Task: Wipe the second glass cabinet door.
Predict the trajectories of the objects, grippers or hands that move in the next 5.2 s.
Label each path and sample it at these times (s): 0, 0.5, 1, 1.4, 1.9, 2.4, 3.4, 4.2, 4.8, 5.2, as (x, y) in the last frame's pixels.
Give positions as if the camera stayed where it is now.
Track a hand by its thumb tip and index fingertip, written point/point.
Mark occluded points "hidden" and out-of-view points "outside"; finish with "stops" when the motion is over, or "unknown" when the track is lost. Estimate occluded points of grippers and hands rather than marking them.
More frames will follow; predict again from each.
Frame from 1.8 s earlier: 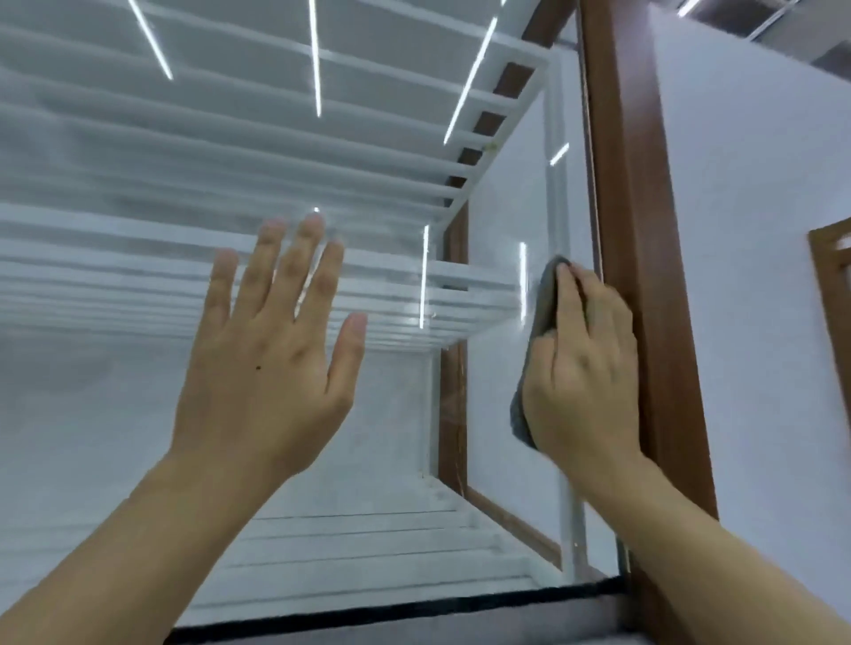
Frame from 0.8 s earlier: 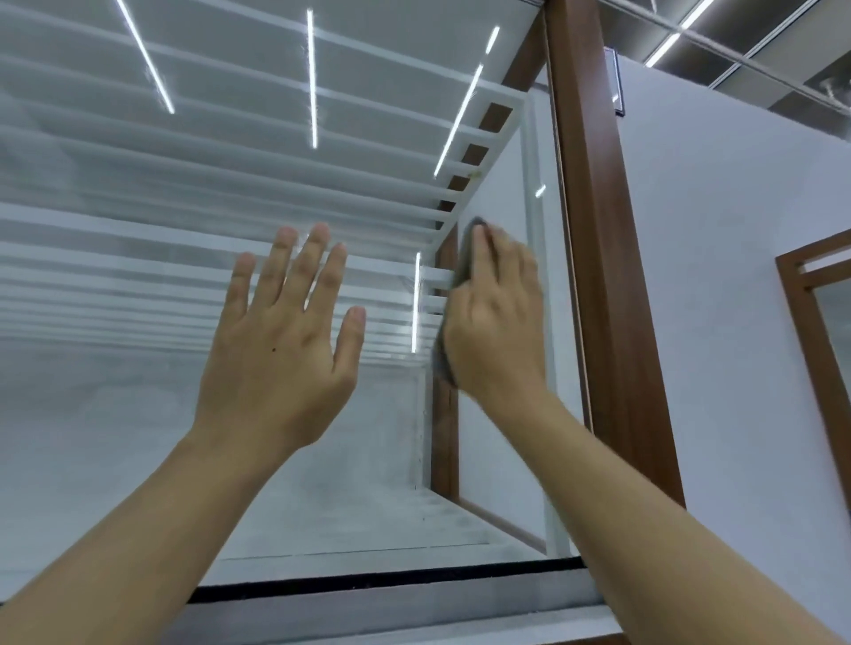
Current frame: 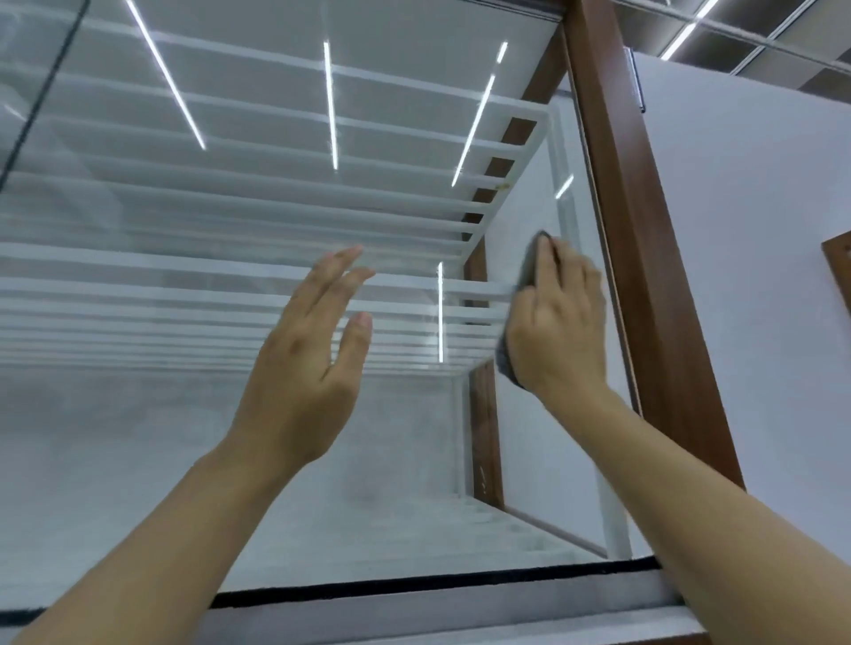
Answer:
dark gray cleaning cloth: (520, 293) (448, 277) (384, 296) (431, 304) (384, 322) (300, 397) (217, 440) (167, 427) (161, 357) (42, 394)
left hand: (363, 312)/(375, 262) (258, 331)/(255, 266) (258, 333)/(255, 268) (255, 331)/(256, 272) (255, 331)/(253, 265) (241, 320)/(251, 257) (74, 347)/(88, 271) (80, 348)/(90, 275) outside outside
right hand: (538, 283)/(552, 248) (462, 270)/(478, 229) (397, 292)/(412, 243) (439, 295)/(461, 249) (395, 318)/(410, 263) (321, 403)/(325, 329) (222, 463)/(232, 378) (185, 449)/(198, 365) (160, 360)/(193, 289) (44, 405)/(86, 322)

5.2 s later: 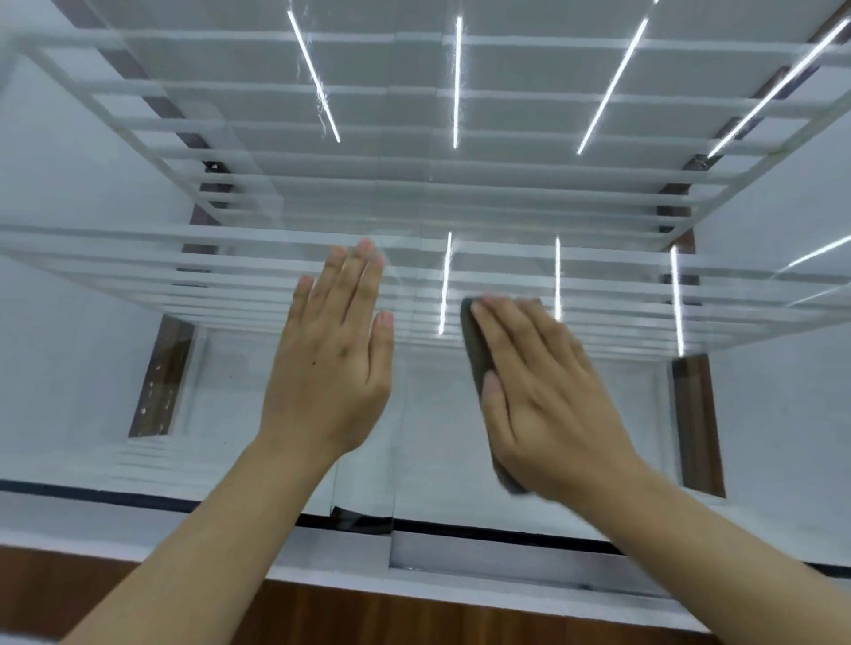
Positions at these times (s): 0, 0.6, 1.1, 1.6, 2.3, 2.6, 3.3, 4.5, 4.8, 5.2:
dark gray cleaning cloth: (477, 362) (463, 269) (430, 406) (489, 341) (457, 499) (450, 449) (443, 566) outside outside outside
left hand: (378, 312)/(371, 250) (377, 310)/(371, 248) (377, 312)/(370, 248) (378, 313)/(370, 249) (380, 312)/(370, 250) (376, 315)/(365, 252) (378, 377)/(369, 307) outside/(813, 372) outside/(830, 386) outside
right hand: (493, 371)/(494, 303) (474, 281)/(490, 227) (450, 426)/(438, 355) (503, 343)/(487, 287) (491, 501)/(433, 462) (470, 451)/(427, 401) (455, 567)/(418, 540) outside outside outside

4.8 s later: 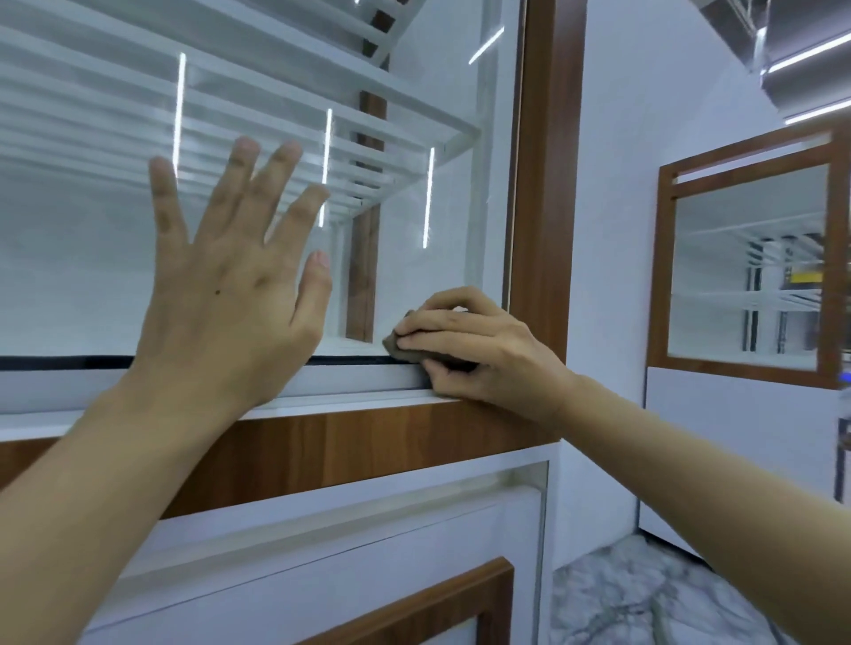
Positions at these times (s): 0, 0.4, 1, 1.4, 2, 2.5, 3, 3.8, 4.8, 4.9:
dark gray cleaning cloth: (428, 356) (465, 322) (331, 191) hidden hidden hidden hidden hidden hidden hidden
left hand: (318, 251)/(315, 185) (345, 289)/(365, 255) outside/(228, 143) unknown
right hand: (425, 340)/(406, 327) (440, 321)/(430, 287) (265, 180)/(237, 147) unknown

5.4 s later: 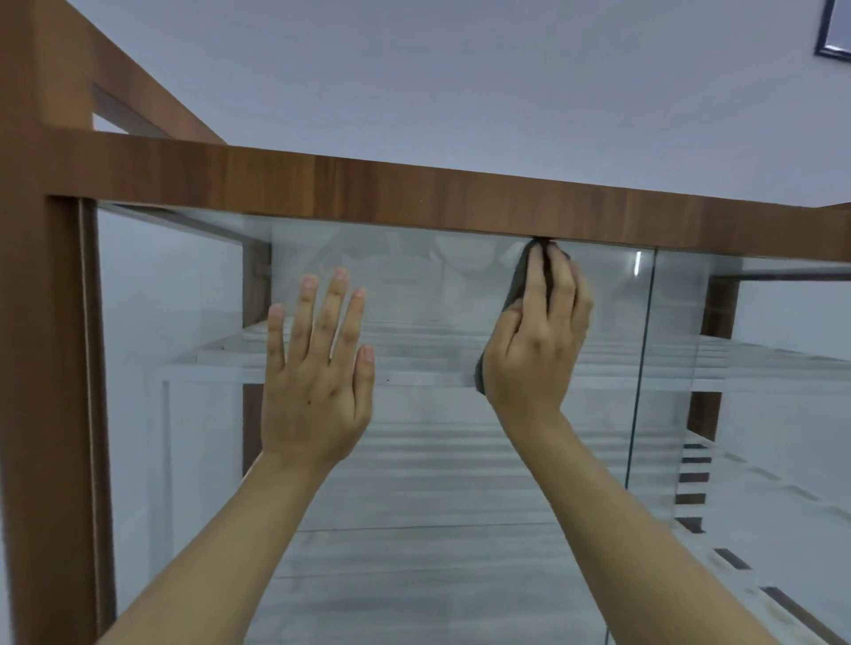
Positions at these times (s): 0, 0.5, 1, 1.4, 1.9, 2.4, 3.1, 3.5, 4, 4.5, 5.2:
dark gray cleaning cloth: (513, 298) (429, 339) (422, 405) (409, 410) (461, 388) (457, 342) (317, 408) (286, 404) (332, 402) (306, 362) (172, 387)
left hand: (360, 342)/(348, 283) (360, 343)/(347, 284) (360, 344)/(348, 285) (359, 344)/(347, 286) (360, 343)/(348, 284) (226, 345)/(219, 287) (234, 348)/(224, 288) (234, 349)/(221, 289) (233, 349)/(220, 288) (135, 339)/(120, 274) (144, 346)/(122, 280)
right hand: (530, 303)/(543, 256) (444, 354)/(449, 299) (442, 421)/(434, 363) (430, 427)/(421, 365) (472, 400)/(473, 344) (469, 355)/(486, 302) (332, 428)/(328, 365) (308, 429)/(299, 360) (344, 421)/(342, 354) (312, 374)/(332, 317) (184, 407)/(203, 342)

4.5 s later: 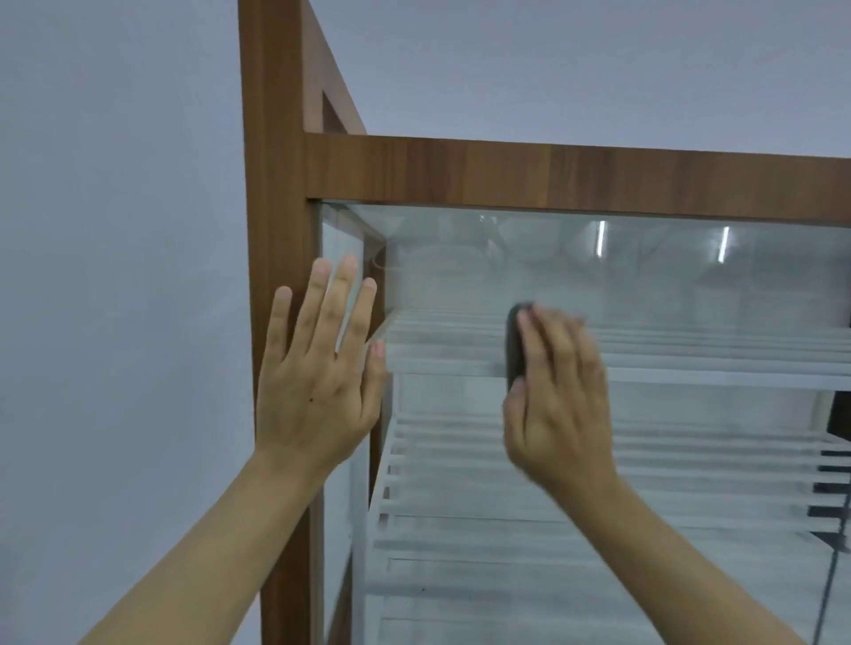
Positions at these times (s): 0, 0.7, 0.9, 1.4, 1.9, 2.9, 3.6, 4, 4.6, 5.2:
dark gray cleaning cloth: (513, 356) (393, 378) (454, 351) (449, 296) (377, 274) (340, 462) (347, 413) (381, 458) (325, 573) (349, 541)
left hand: (368, 333)/(356, 271) (367, 340)/(351, 277) (370, 343)/(354, 279) (370, 340)/(354, 277) (311, 346)/(295, 280) (299, 350)/(293, 289) (299, 427)/(288, 371) (296, 518)/(288, 463) (297, 513)/(288, 461) (304, 516)/(289, 467)
right hand: (524, 369)/(536, 312) (404, 398)/(418, 336) (464, 372)/(479, 307) (455, 319)/(477, 255) (387, 298)/(404, 228) (355, 482)/(352, 414) (344, 430)/(369, 376) (392, 465)/(408, 411) (334, 583)/(336, 523) (366, 553)/(366, 501)

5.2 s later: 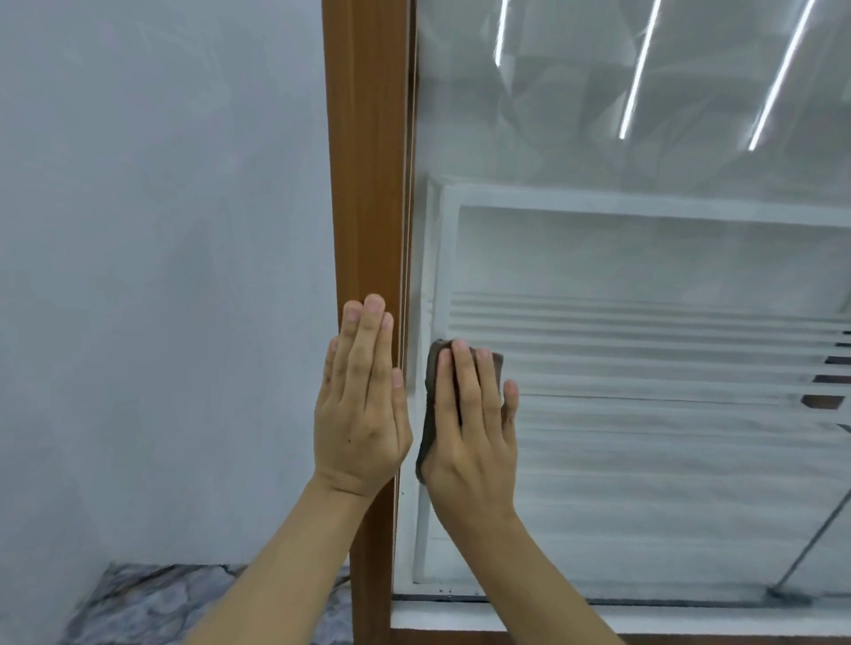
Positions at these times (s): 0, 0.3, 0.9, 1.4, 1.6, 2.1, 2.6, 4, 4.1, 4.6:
dark gray cleaning cloth: (433, 392) (426, 379) (447, 345) (456, 442) (546, 295) (601, 297) (527, 356) (583, 402) (628, 417) (680, 401)
left hand: (390, 365)/(379, 309) (388, 365)/(378, 309) (387, 366)/(378, 309) (386, 362)/(373, 308) (394, 363)/(378, 310) (473, 364)/(467, 313) (477, 364)/(469, 313) (510, 369)/(500, 324) (551, 378)/(546, 331) (576, 376)/(563, 329)
right hand: (448, 404)/(454, 352) (427, 397)/(444, 347) (443, 359)/(461, 305) (461, 460)/(457, 415) (537, 318)/(561, 262) (581, 323)/(607, 265) (526, 378)/(541, 327) (598, 432)/(595, 382) (641, 444)/(632, 398) (680, 422)/(689, 373)

